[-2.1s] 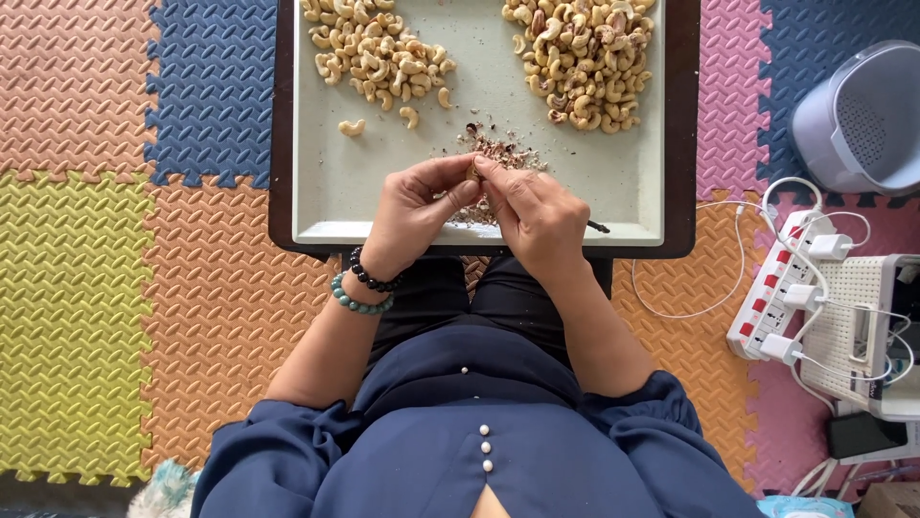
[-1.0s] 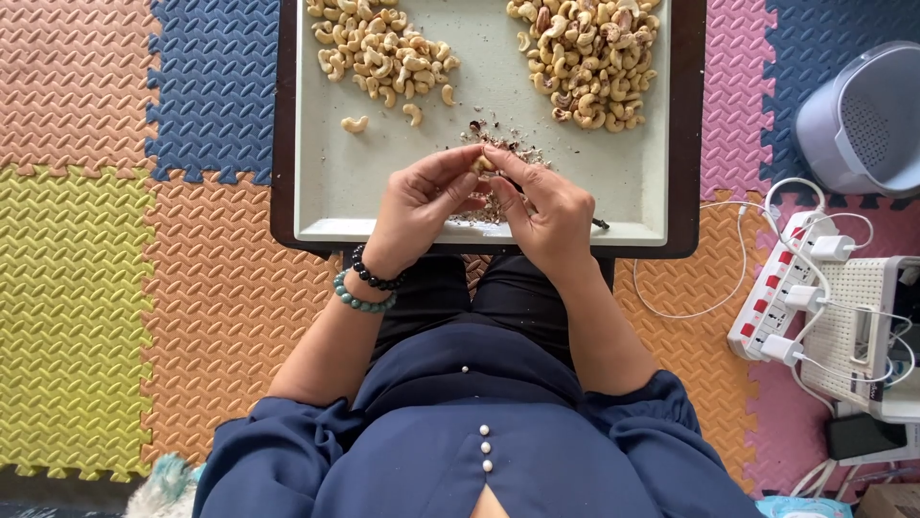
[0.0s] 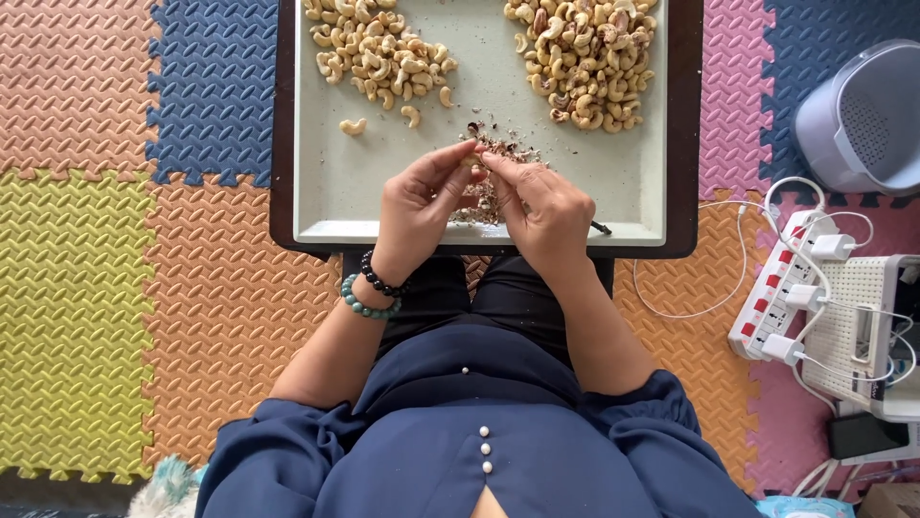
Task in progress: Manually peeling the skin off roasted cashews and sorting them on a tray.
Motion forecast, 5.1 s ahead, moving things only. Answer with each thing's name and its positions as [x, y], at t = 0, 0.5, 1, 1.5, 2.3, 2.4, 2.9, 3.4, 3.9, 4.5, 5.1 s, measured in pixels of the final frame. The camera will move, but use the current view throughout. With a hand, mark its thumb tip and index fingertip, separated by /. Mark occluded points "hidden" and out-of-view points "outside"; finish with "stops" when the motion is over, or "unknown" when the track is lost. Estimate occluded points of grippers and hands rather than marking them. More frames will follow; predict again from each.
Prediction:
left hand: [465, 168]/[472, 141] [470, 174]/[470, 149] [458, 161]/[459, 140] [473, 178]/[467, 143] [473, 183]/[470, 153] [473, 182]/[472, 154] [473, 179]/[471, 152] [475, 178]/[472, 152] [474, 179]/[466, 152] [475, 180]/[462, 158] [477, 179]/[474, 156]

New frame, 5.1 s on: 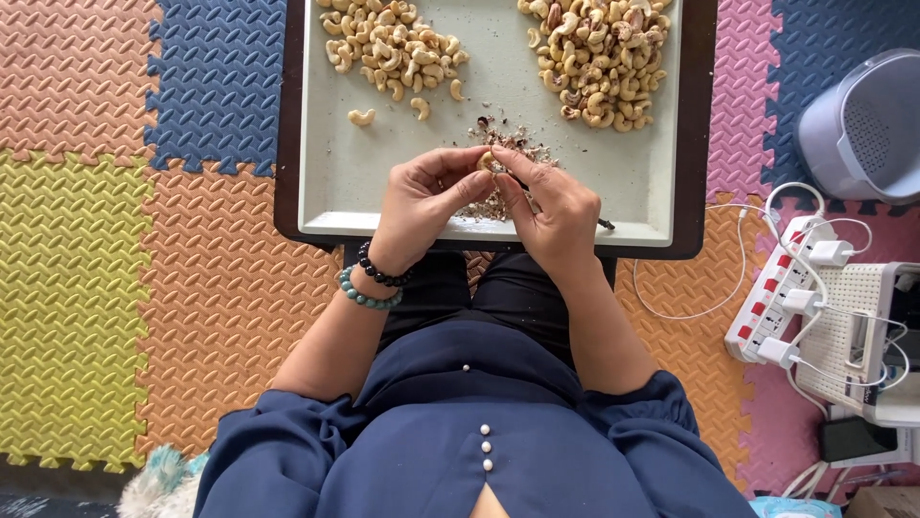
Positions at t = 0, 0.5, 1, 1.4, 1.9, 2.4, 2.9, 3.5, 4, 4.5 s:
thin black peeling knife: [553, 199] [554, 198] [576, 203] [603, 200] [602, 201] [603, 195] [566, 196] [566, 196] [567, 194] [572, 188]
roasted cashew: [486, 161] [487, 162] [466, 164] hidden hidden hidden hidden hidden hidden hidden
roasted cashew with skin patches: hidden hidden hidden hidden hidden [532, 93] [495, 141] [492, 142] [499, 146] [494, 136]
left hand: [485, 174]/[482, 150] [486, 173]/[485, 153] [479, 177]/[472, 142] [415, 80]/[411, 46] [519, 53]/[528, 52] [532, 86]/[557, 61] [489, 150]/[494, 120] [481, 151]/[491, 120] [492, 158]/[497, 129] [486, 144]/[488, 119]
right hand: [500, 172]/[495, 151] [499, 174]/[493, 154] [526, 162]/[518, 141] [559, 160]/[559, 137] [553, 160]/[554, 142] [556, 157]/[557, 134] [510, 161]/[502, 150] [509, 165]/[499, 151] [516, 157]/[508, 151] [528, 154]/[524, 133]

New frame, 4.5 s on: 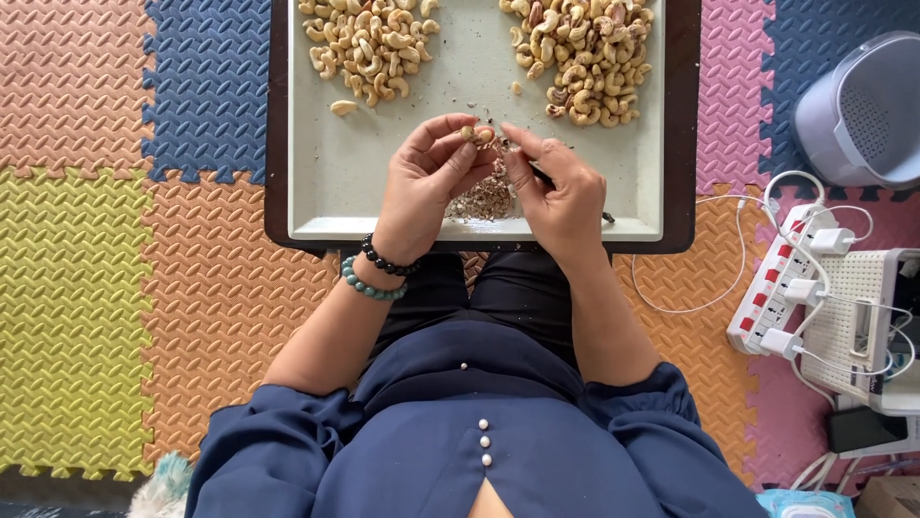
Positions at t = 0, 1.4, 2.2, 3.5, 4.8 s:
left hand: [469, 144]/[471, 119] [487, 175]/[481, 136] [482, 166]/[476, 134] [479, 171]/[479, 136] [472, 162]/[482, 129]
right hand: [509, 152]/[504, 131] [492, 158]/[482, 149] stops

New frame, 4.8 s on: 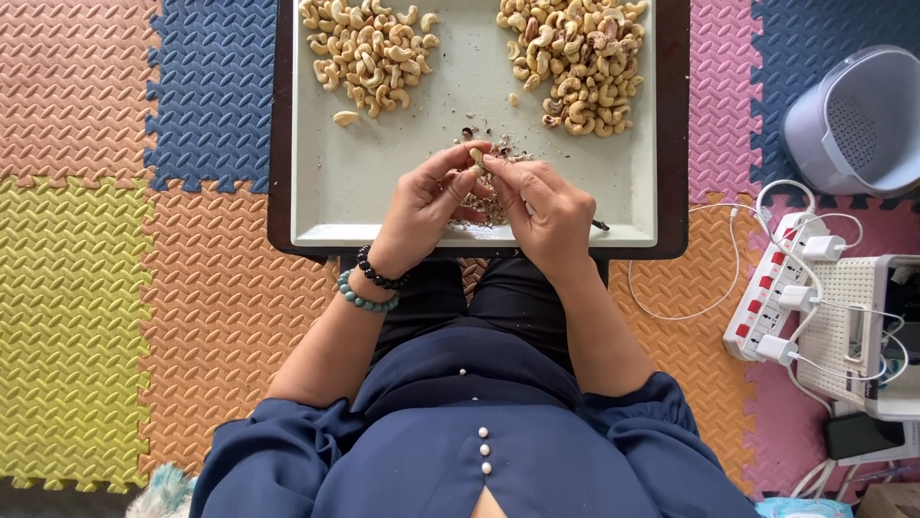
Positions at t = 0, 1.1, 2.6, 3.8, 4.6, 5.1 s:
left hand: [471, 172]/[481, 140] [461, 167]/[483, 153] [477, 177]/[480, 148] [473, 175]/[485, 164] [459, 164]/[468, 142] [460, 162]/[470, 152]

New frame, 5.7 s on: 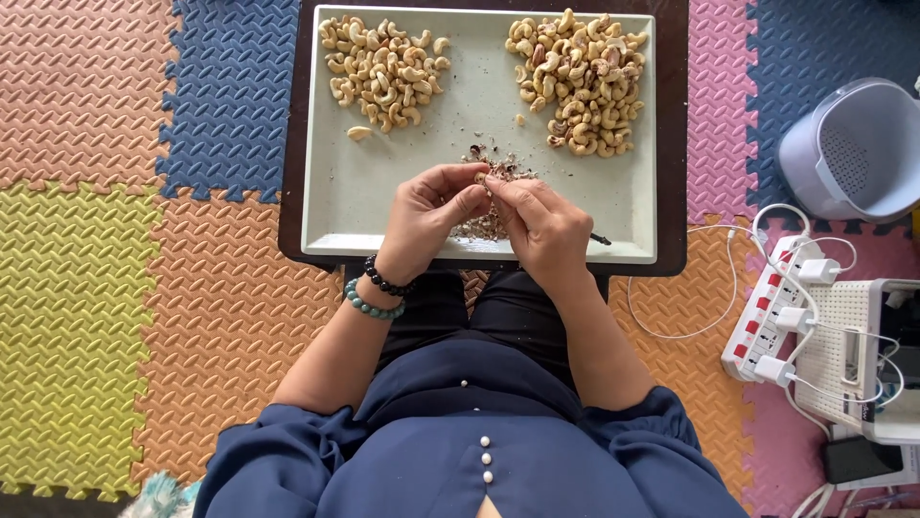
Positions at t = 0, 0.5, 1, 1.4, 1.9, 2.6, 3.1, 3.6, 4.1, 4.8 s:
left hand: [479, 188]/[480, 167] [479, 188]/[482, 167] [474, 180]/[486, 167] [475, 185]/[478, 159] [474, 183]/[483, 164] [482, 192]/[478, 167] [481, 191]/[481, 165] [489, 207]/[481, 171] [480, 192]/[482, 180] [474, 186]/[476, 167]

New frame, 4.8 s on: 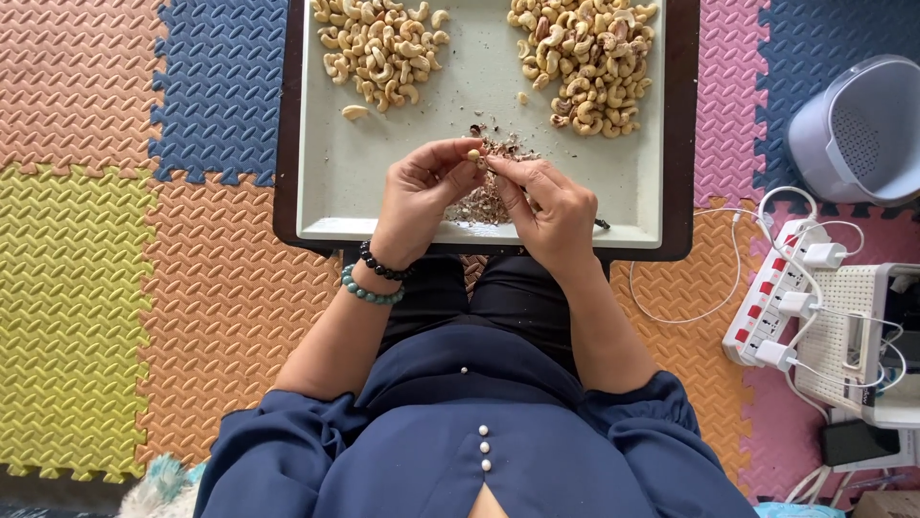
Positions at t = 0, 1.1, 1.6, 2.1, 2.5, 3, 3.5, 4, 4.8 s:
left hand: [472, 163]/[474, 142] [478, 167]/[484, 142] [485, 176]/[486, 143] [489, 176]/[482, 139] [489, 180]/[485, 148] [490, 183]/[484, 148] [491, 180]/[483, 154] [488, 175]/[481, 140] [490, 170]/[479, 149]

